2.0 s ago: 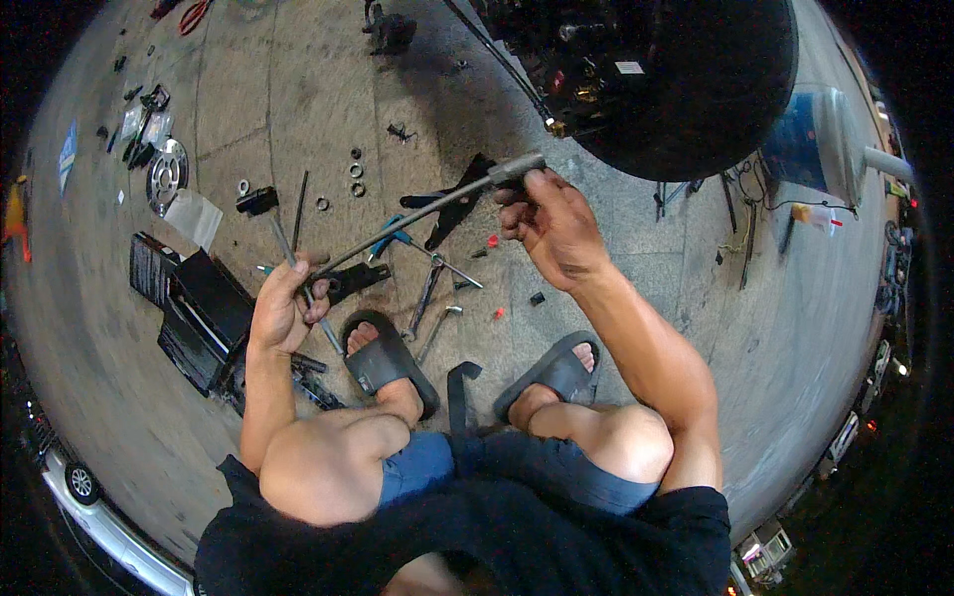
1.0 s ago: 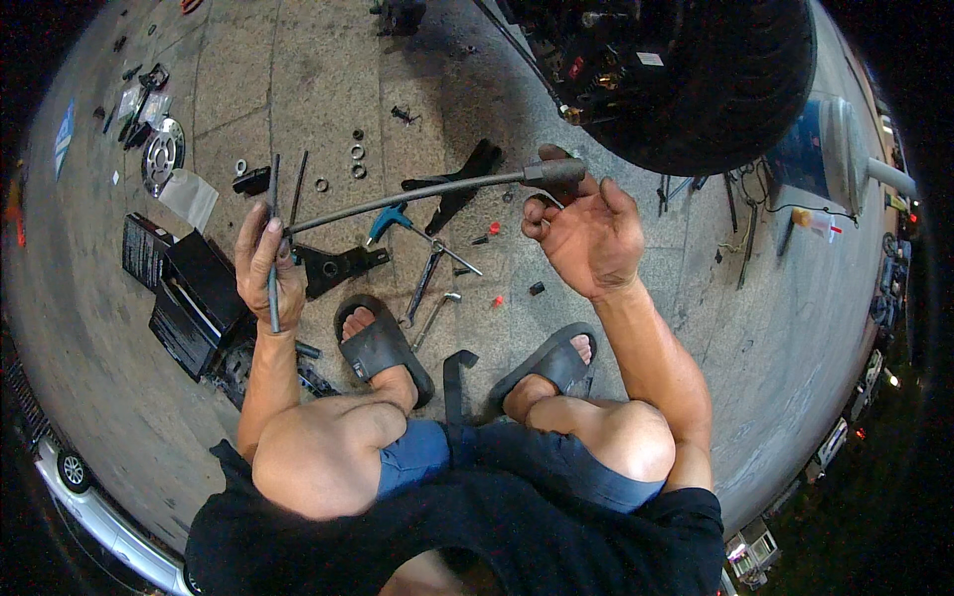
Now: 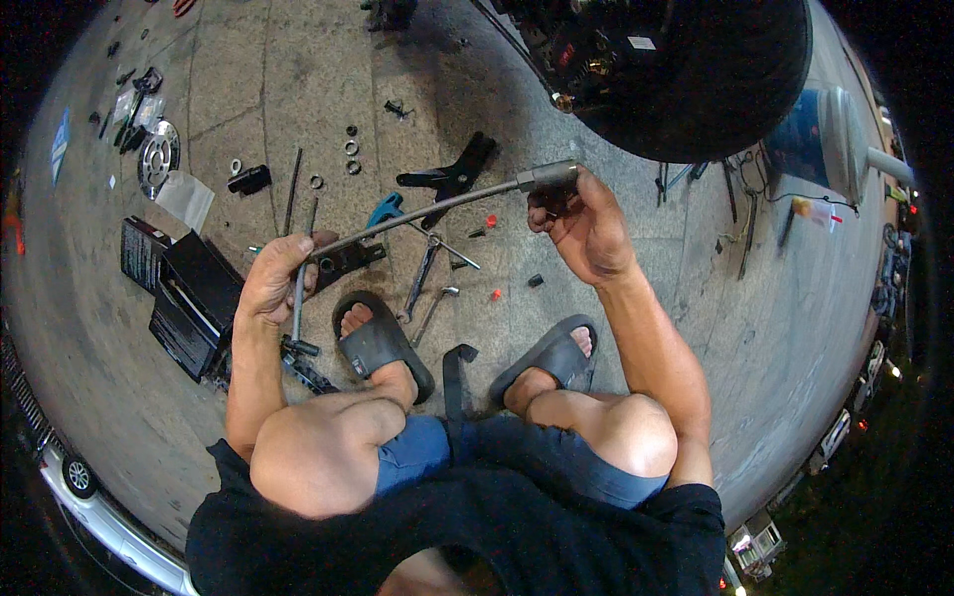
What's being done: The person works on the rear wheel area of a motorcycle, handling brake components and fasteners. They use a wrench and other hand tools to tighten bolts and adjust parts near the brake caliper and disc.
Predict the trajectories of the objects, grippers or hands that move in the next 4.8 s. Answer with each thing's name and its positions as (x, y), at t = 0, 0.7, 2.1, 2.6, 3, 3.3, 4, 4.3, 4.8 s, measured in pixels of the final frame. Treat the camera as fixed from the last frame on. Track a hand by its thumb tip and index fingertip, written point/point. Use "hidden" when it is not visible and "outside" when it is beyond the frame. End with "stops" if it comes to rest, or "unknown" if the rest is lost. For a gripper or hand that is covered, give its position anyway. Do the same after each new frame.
T-handle socket wrench with thick socket: (425, 210) (435, 215) (654, 260) stops
left hand: (308, 236)/(325, 237) (324, 245)/(339, 248) (489, 313)/(483, 300) (479, 351)/(471, 341) (446, 278)/(438, 279) (417, 271)/(404, 262) (424, 273)/(407, 269) (421, 272)/(405, 267) (420, 287)/(404, 283)
right hand: (586, 175)/(547, 179) (578, 174)/(546, 166) (638, 262)/(637, 252) (644, 228)/(643, 214) (601, 216)/(604, 201) (603, 209)/(607, 199) (618, 203)/(617, 196) (646, 208)/(642, 203) (641, 223)/(642, 221)

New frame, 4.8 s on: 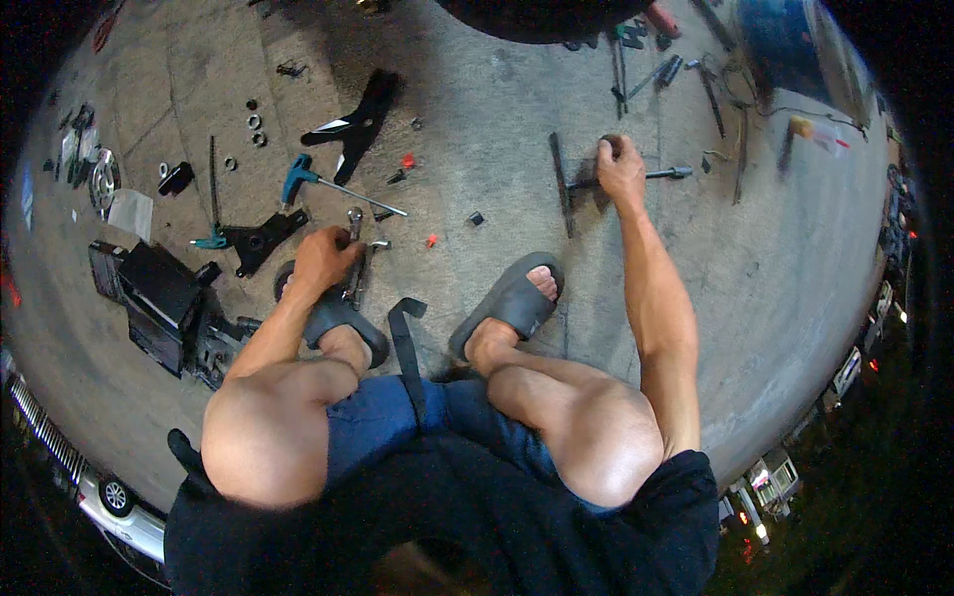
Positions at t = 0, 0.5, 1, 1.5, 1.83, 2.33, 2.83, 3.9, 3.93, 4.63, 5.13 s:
L-shaped silver socket wrench: (368, 264) (368, 264) (368, 264) (387, 276) (387, 263) (342, 54) (338, 24) (344, 280) stops
left hand: (357, 246)/(343, 243) (359, 245)/(345, 241) (361, 248)/(348, 239) (394, 266)/(380, 265) (397, 246)/(388, 247) (365, 64)/(365, 45) (376, 38)/(370, 16) (365, 245)/(364, 237) (358, 243)/(358, 235) (429, 526)/(438, 536) (336, 559)/(342, 567)
right hand: (604, 142)/(607, 139) (616, 160)/(622, 157) (613, 156)/(618, 153) (589, 146)/(589, 140) (585, 151)/(586, 147) (571, 154)/(574, 150) (570, 156)/(572, 151) (456, 212)/(445, 197) (455, 212)/(444, 196) (407, 428)/(392, 410) outside/(161, 577)

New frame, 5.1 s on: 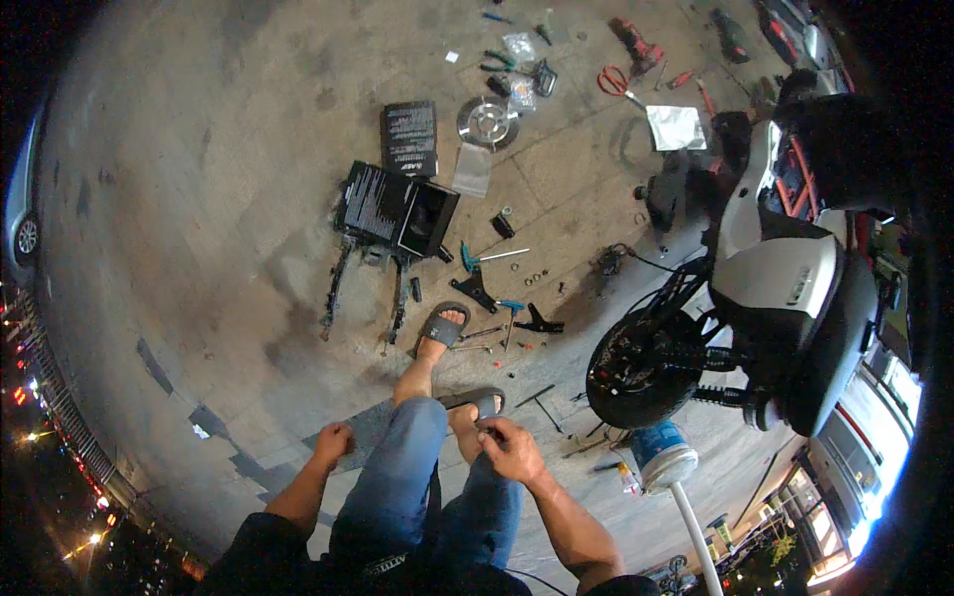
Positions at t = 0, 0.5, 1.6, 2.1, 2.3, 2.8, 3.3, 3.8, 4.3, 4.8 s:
left hand: (348, 429)/(350, 436) (335, 346)/(337, 354) unknown
right hand: (483, 437)/(483, 425) (643, 365)/(640, 351) unknown

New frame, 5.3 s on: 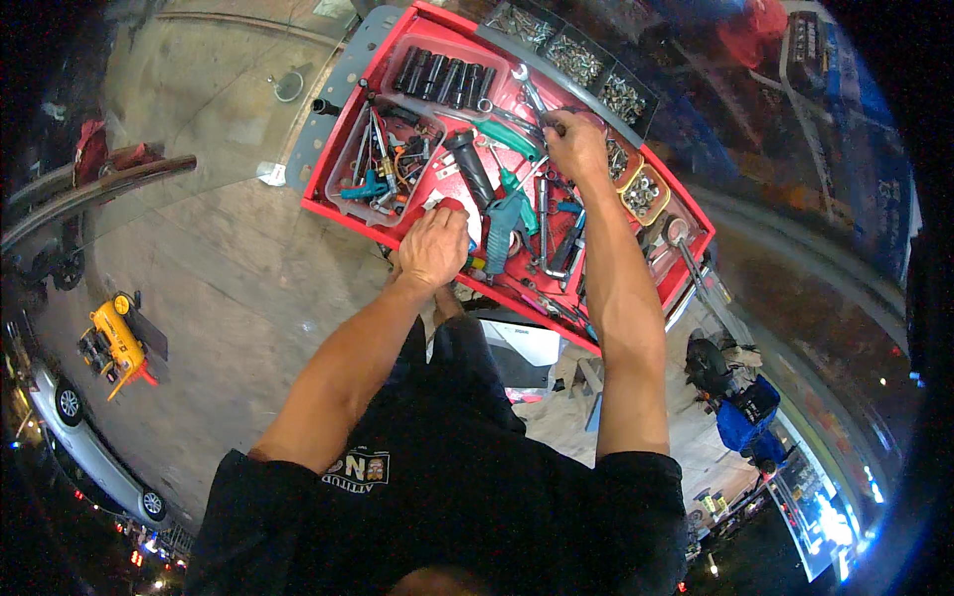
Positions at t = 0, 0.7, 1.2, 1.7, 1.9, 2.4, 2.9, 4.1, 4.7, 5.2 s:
silver combination wrench: (508, 116) (516, 118) (432, 217) (422, 253) (426, 255) (427, 254) (428, 256) (410, 251) (379, 231) (386, 252)
larger silver combination wrench: (534, 95) (534, 95) (534, 95) (533, 94) (516, 112) (513, 120) stops
left hand: (464, 228)/(463, 218) (466, 226)/(463, 211) (412, 191)/(440, 209) (402, 221)/(426, 243) (404, 220)/(427, 242) (406, 220)/(428, 245) (405, 221)/(428, 245) (384, 214)/(408, 236) (361, 195)/(381, 213) (387, 206)/(405, 238)
right hand: (549, 131)/(548, 118) (536, 135)/(538, 125) (540, 144)/(540, 135) (544, 119)/(555, 111) (538, 135)/(545, 128) (559, 127)/(560, 117) (552, 132)/(559, 121) (669, 311)/(671, 305) (671, 328)/(675, 322) (703, 298)/(711, 293)

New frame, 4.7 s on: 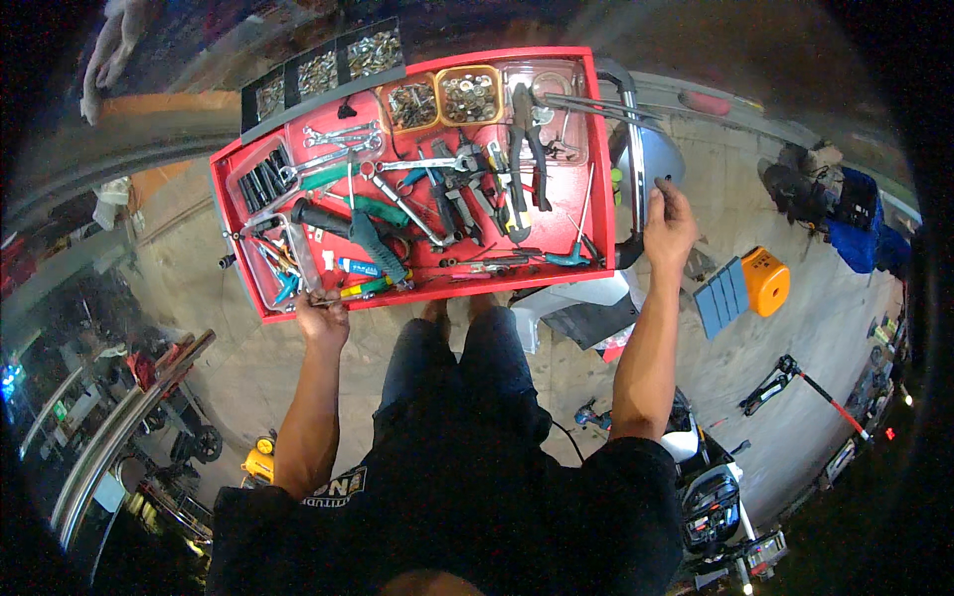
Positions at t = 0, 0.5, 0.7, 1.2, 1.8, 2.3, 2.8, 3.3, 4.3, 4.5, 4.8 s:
silver combination wrench: (335, 299) (331, 319) (331, 321) (366, 335) (346, 341) (342, 330) (346, 318) (371, 334) (583, 548) (582, 578) (593, 570)
slim T-handle socket wrench: (599, 107) (599, 107) (599, 107) (567, 99) (562, 103) (610, 116) (699, 167) (582, 458) (446, 523) (497, 541) (471, 507)
left hand: (299, 289)/(317, 291) (290, 294)/(311, 307) (289, 279)/(315, 294) (331, 287)/(357, 312) (311, 298)/(336, 314) (315, 287)/(336, 305) (330, 273)/(345, 297) (409, 291)/(414, 307) (590, 550)/(588, 547) (588, 580)/(587, 579) (598, 571)/(596, 569)
right hand: (655, 190)/(658, 180) (657, 128)/(663, 115) (672, 166)/(678, 155) (596, 107)/(589, 95) (596, 111)/(593, 105) (643, 107)/(644, 105) (734, 135)/(740, 126) (557, 495)/(560, 490) (449, 519)/(446, 514) (476, 549)/(476, 544) (462, 513)/(460, 508)

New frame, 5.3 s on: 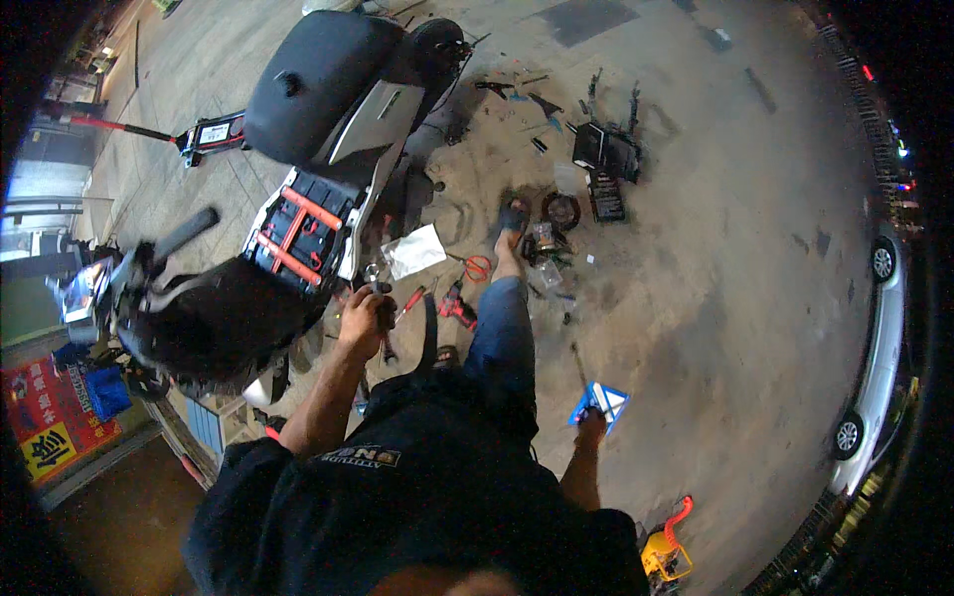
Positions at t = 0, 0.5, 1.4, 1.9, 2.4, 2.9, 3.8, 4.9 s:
silver combination wrench: (379, 298) (456, 84) (483, 74) stops
slim T-handle socket wrench: (583, 375) (537, 85) (503, 75) (500, 71) (502, 70) (505, 76) stops
left hand: (379, 293)/(384, 289) (469, 86)/(470, 91) (478, 62)/(485, 65) (475, 61)/(481, 63) (475, 61)/(480, 63) (466, 67)/(472, 65) stops
right hand: (589, 405)/(585, 407) (575, 107)/(570, 108) (544, 95)/(541, 92) (540, 89)/(536, 84) stops

